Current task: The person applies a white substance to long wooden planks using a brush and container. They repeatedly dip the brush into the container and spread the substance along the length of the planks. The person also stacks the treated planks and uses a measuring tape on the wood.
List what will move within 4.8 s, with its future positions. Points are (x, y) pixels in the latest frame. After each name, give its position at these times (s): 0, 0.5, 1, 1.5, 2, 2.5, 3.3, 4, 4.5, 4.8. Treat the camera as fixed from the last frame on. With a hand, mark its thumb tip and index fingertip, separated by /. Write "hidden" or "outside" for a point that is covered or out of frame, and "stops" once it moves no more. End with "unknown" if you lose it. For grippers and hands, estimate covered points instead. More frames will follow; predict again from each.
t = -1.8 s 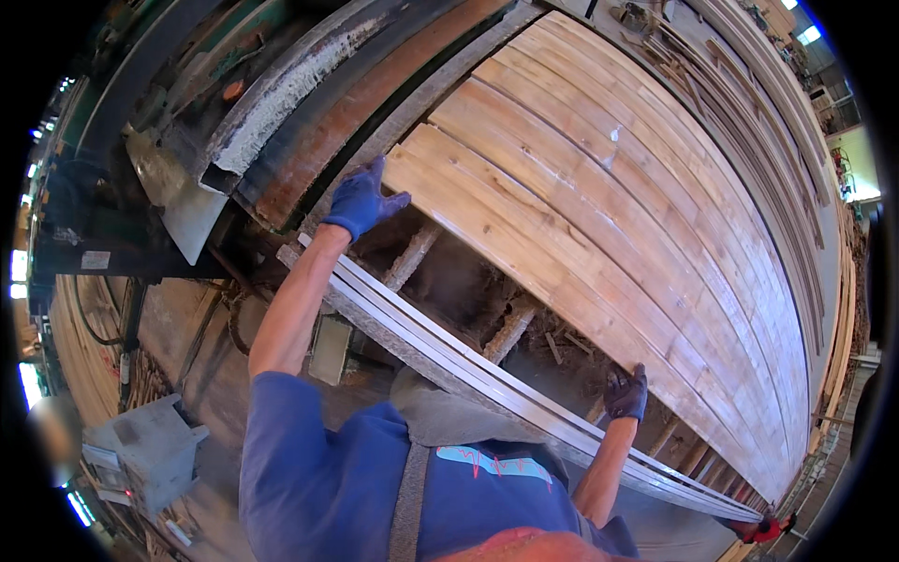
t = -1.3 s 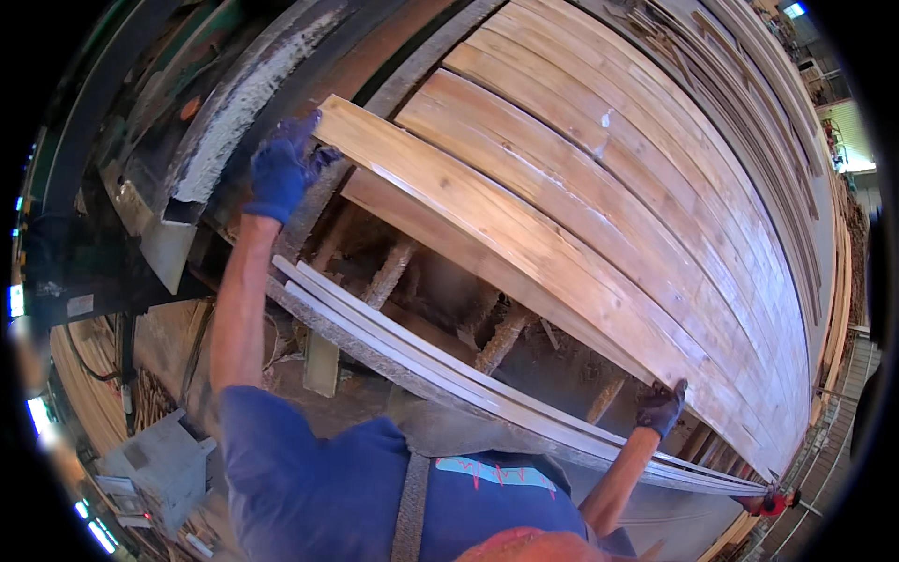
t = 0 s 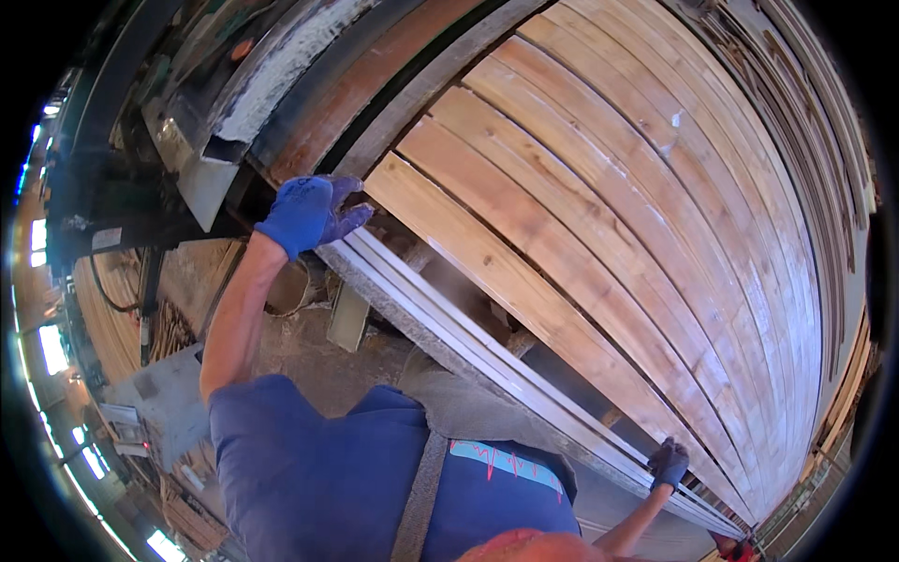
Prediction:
wide wooden plank: (534, 299) (552, 284) (564, 286) stops
bunch of thin wooden strips: (499, 362) (499, 362) (519, 371) (569, 403) (560, 379) (605, 418) (606, 403) (522, 325) (512, 322) (516, 329)
left hand: (357, 203)/(352, 173) (282, 205)/(292, 188) (329, 205)/(323, 192) (347, 191)/(346, 178) (342, 172)/(351, 159) (327, 152)/(341, 143) (359, 163)/(356, 145) (341, 180)/(350, 167) (354, 178)/(363, 172) (374, 170)/(370, 170)
right hand: (669, 434)/(662, 445) (609, 387)/(624, 386) (602, 432)/(613, 425) (594, 465)/(597, 464) (612, 433)/(615, 433) (602, 447)/(604, 449) (612, 435)/(611, 441) (626, 424)/(623, 423) (627, 439)/(623, 442) (623, 440)/(620, 441)

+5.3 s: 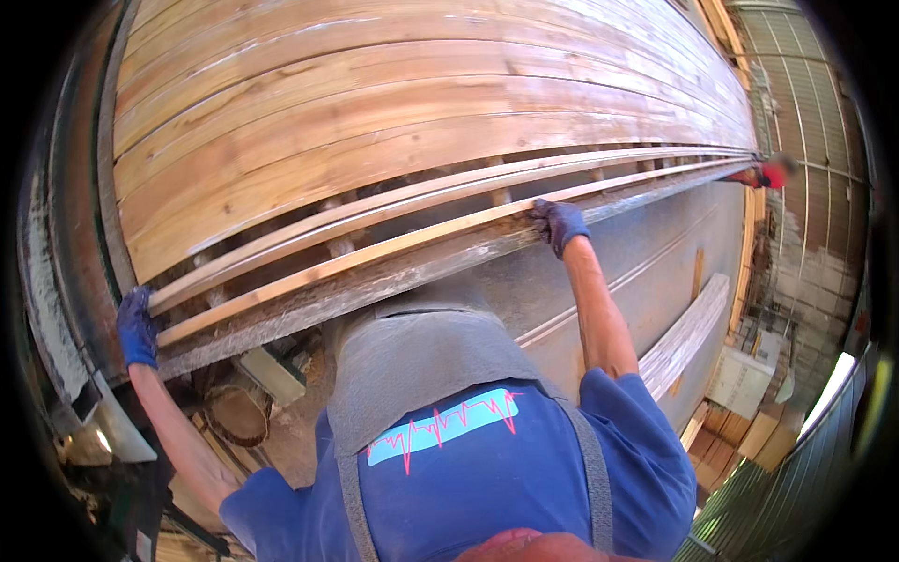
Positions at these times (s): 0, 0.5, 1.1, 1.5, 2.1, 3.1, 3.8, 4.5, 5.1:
bunch of thin wooden strips: (414, 211) (450, 197) (465, 191) (465, 209) (339, 218) (444, 170) stops
left hand: (141, 295)/(141, 288) (141, 283)/(141, 291) (137, 310)/(137, 305) (146, 315)/(147, 315) (132, 307)/(127, 296) (196, 308)/(170, 312) (253, 371)/(254, 366) (234, 535)/(206, 479) (207, 454)/(212, 434)
right hand: (536, 198)/(534, 206) (527, 199)/(526, 206) (524, 195)/(521, 197) (525, 196)/(522, 205) (530, 181)/(527, 182) (524, 176)/(523, 184) (344, 205)/(339, 197) (45, 354)/(36, 342) (73, 411)/(57, 383)

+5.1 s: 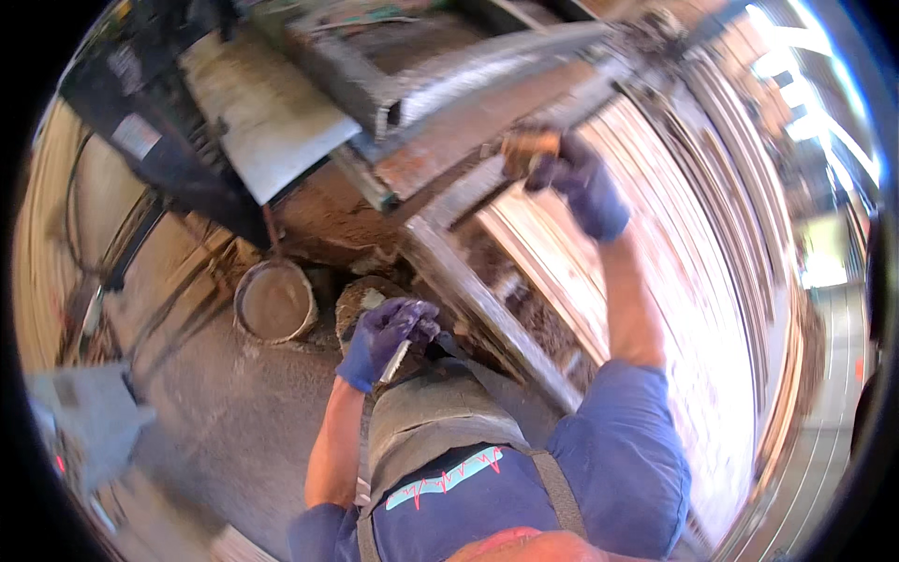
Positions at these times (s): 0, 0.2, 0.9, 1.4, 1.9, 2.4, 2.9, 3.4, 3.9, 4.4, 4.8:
bunch of thin wooden strips: (565, 309) (565, 309) (565, 309) (565, 309) (565, 309) (565, 309) (633, 376) (626, 360) (617, 370) (611, 376) (601, 374)
orange tape measure: (531, 146) (577, 327) (596, 456) (604, 451) (606, 495) (629, 458) (668, 355) (671, 329) (616, 416) (599, 418) (601, 418)
left hand: (410, 308)/(428, 312) (484, 338)/(494, 340) (595, 448)/(597, 419) (605, 447)/(610, 428) (661, 378)/(657, 371) (616, 376)/(602, 387) (601, 374)/(600, 391) (608, 377)/(604, 387) (608, 373)/(605, 383) stops
right hand: (533, 155)/(525, 129) (578, 331)/(573, 296) (591, 456)/(602, 445) (597, 462)/(609, 450) (572, 493)/(583, 482) (626, 454)/(631, 449) (663, 355)/(666, 353) (665, 330)/(669, 326) (623, 408)/(620, 412) (605, 413)/(605, 416) (610, 413)/(607, 417)

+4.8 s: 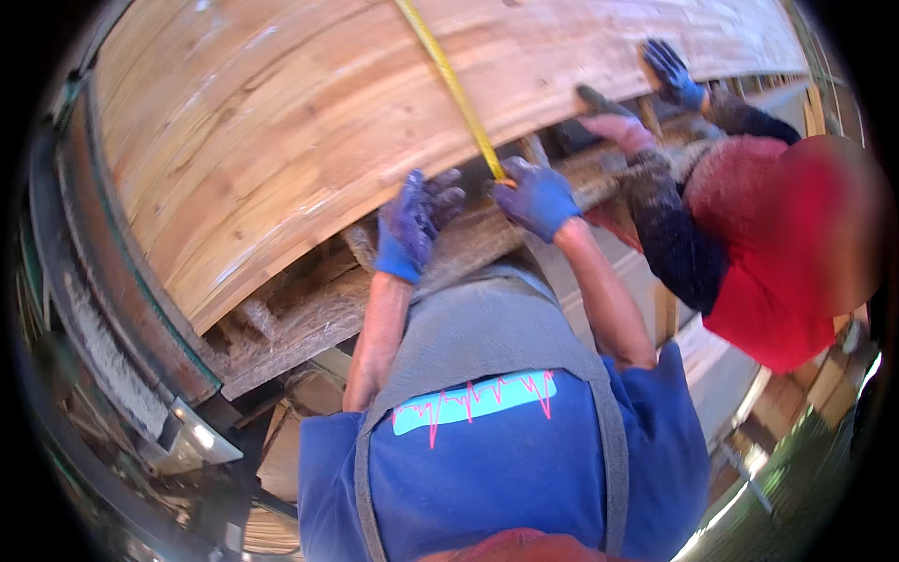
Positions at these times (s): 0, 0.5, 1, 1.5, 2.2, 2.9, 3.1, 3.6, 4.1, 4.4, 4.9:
bunch of thin wooden strips: (428, 166) (341, 201) stops
orange tape measure: (506, 187) (477, 153) (283, 270) (108, 395) stops
flat white guide bar: hidden hidden hidden (217, 433) (213, 352) (198, 365) stops
left hand: (415, 175)/(437, 173) (412, 161)/(439, 158) (338, 425)/(332, 401) (440, 415)/(436, 396) (459, 410)/(459, 399) (248, 502)/(237, 505) (187, 540)/(179, 551) (156, 544)/(156, 558) (206, 516)/(194, 521) (301, 437)/(285, 432) (402, 410)/(406, 403)
right hand: (499, 186)/(509, 181) (458, 154)/(440, 130) (257, 344)/(263, 338) (115, 443)/(109, 428) (194, 340)/(191, 335) (266, 298)/(263, 286) (351, 191)/(353, 175) (352, 205)/(354, 196) (258, 269)/(257, 258) (226, 302)/(222, 290) (487, 156)/(497, 144)

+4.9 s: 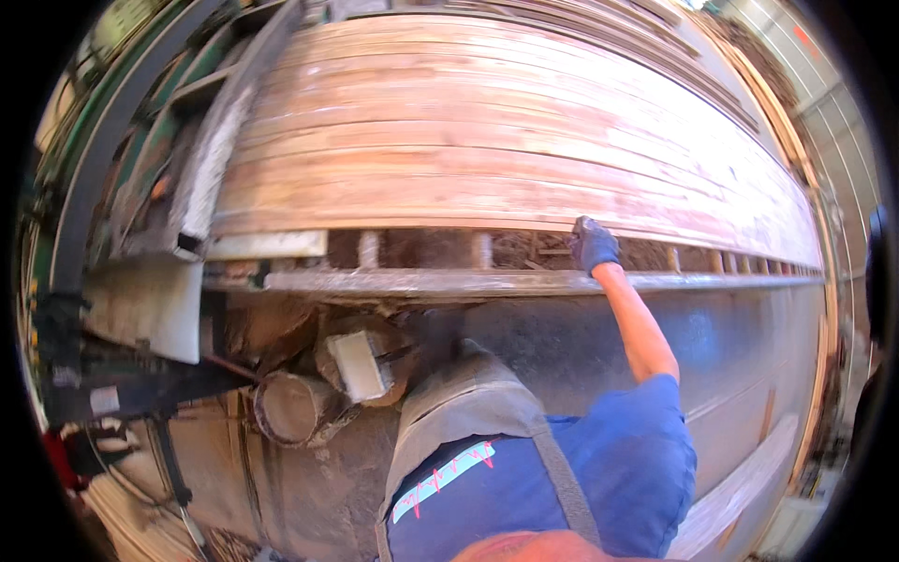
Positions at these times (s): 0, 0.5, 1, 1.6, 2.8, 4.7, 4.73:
left hand: (366, 470)/(372, 468) (379, 386)/(384, 388) (394, 345)/(400, 348) (391, 422)/(399, 423) (525, 439)/(527, 432) (366, 336)/(346, 336) (357, 320)/(332, 320)
right hand: (555, 229)/(562, 226) (512, 225)/(513, 222) (523, 237)/(524, 234) (554, 223)/(556, 222) (394, 204)/(392, 202) (487, 245)/(485, 237) (505, 247)/(503, 239)

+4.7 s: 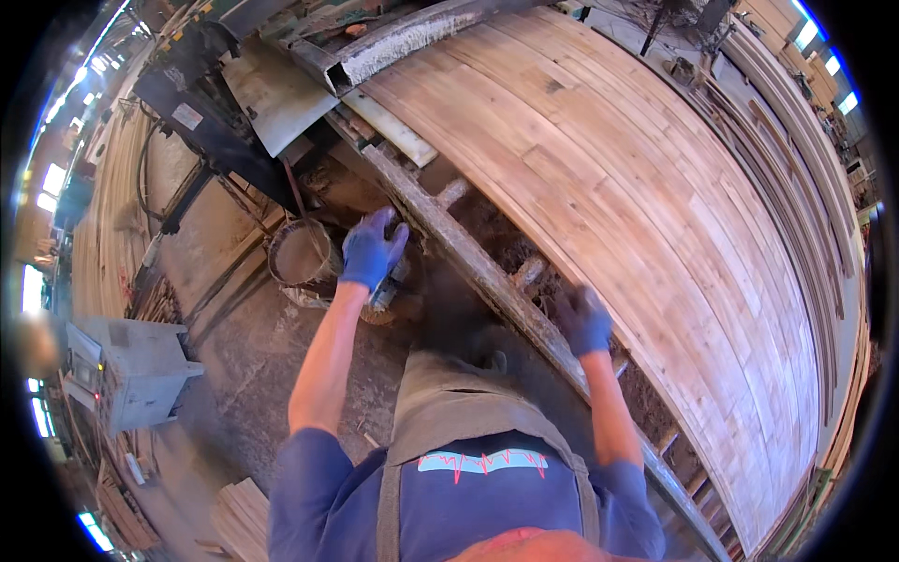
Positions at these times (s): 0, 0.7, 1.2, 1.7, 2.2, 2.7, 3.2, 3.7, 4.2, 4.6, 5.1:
flat white guide bar: (389, 126) (392, 124) (388, 121) (392, 124) (386, 125) (381, 120) (392, 125) (416, 151) (449, 184) (491, 230) (571, 309)
left hand: (405, 230)/(390, 213) (420, 166)/(404, 148) (406, 160)/(402, 141) (409, 161)/(402, 142) (401, 158)/(397, 141) (396, 155)/(394, 137) (408, 166)/(404, 147) (434, 199)/(430, 175) (469, 239)/(461, 208) (506, 286)/(498, 252) (575, 355)/(572, 323)
right hand: (564, 297)/(570, 290) (599, 318)/(608, 317) (546, 258)/(551, 257) (644, 375)/(648, 380) (610, 317)/(613, 321) (578, 300)/(580, 299) (667, 390)/(669, 392) (659, 381)/(661, 376) (694, 467)/(693, 464) (721, 497)/(721, 497) (729, 500)/(729, 497)

